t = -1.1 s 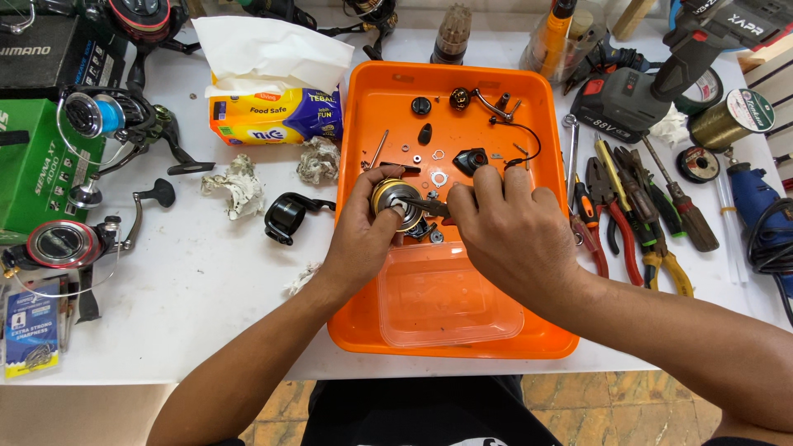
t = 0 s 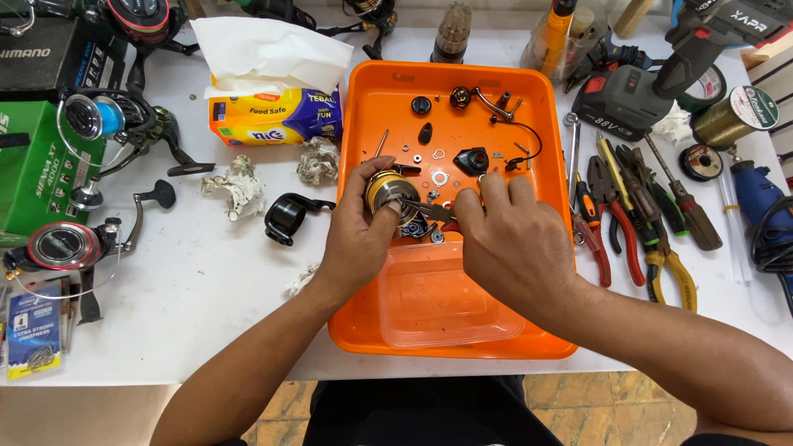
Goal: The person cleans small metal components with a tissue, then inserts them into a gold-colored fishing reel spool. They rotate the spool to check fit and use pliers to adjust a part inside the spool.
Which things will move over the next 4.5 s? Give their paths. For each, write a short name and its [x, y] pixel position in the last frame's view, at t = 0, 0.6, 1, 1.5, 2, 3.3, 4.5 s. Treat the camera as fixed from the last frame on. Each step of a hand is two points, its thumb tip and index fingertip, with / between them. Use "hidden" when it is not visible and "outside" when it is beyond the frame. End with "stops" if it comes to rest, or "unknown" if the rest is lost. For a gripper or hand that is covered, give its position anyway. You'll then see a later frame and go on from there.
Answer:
gold fishing reel spool: [392, 197] [391, 196] [400, 190] [410, 197] [405, 200] [394, 203] [390, 202]
red-handled needle-nose pliers: [449, 217] [447, 211] [455, 194] [453, 196] [459, 220] [451, 208] [444, 218]
left hand: [391, 206]/[394, 164] [398, 202]/[391, 163] [419, 217]/[386, 163] [419, 219]/[408, 169] [409, 218]/[401, 172] [405, 215]/[398, 178] [403, 215]/[394, 177]
right hand: [465, 198]/[486, 222] [489, 200]/[482, 220] [457, 222]/[466, 214] [433, 208]/[447, 200] [484, 219]/[488, 214] [488, 198]/[485, 201] [478, 195]/[484, 222]

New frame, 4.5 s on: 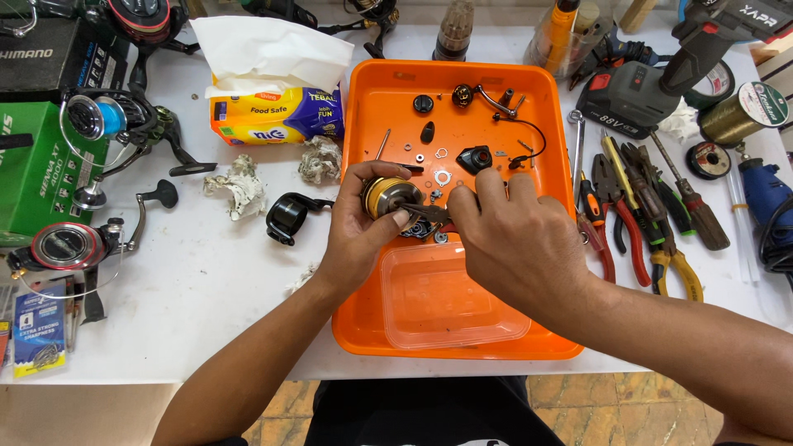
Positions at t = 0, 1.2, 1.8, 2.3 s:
gold fishing reel spool: [392, 201] [391, 189] [378, 181] [381, 180]
red-handled needle-nose pliers: [446, 217] [442, 209] [491, 164] [583, 172]
left hand: [405, 214]/[395, 176] [402, 200]/[386, 166] [382, 185]/[369, 157] [388, 185]/[378, 160]
right hand: [480, 194]/[487, 222] [466, 239]/[466, 222] [495, 197]/[508, 178] [573, 176]/[597, 178]

